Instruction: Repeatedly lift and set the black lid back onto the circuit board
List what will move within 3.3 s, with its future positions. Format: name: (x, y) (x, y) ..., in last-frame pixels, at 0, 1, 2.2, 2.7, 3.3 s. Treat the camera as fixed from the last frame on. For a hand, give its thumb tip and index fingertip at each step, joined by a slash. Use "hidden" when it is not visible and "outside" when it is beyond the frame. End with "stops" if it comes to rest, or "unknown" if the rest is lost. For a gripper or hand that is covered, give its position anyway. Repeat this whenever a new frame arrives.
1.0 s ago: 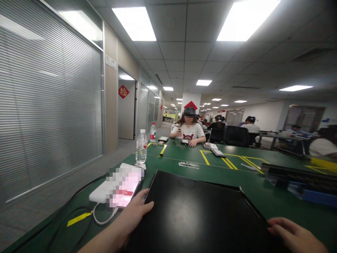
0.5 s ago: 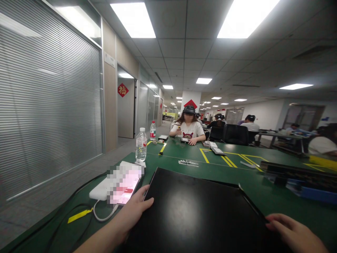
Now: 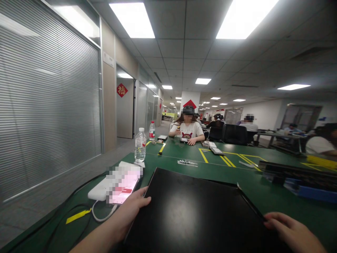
left hand: (156, 198)/(157, 186) (156, 195)/(154, 183) (152, 205)/(151, 193) (153, 190)/(152, 182) (149, 195)/(151, 185)

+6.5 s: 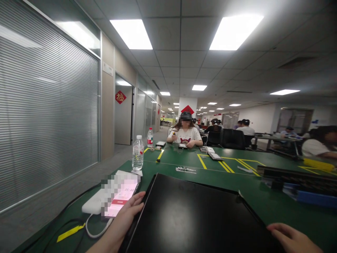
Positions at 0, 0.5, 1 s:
left hand: (143, 201)/(144, 193) (156, 207)/(153, 201) (150, 201)/(154, 203)

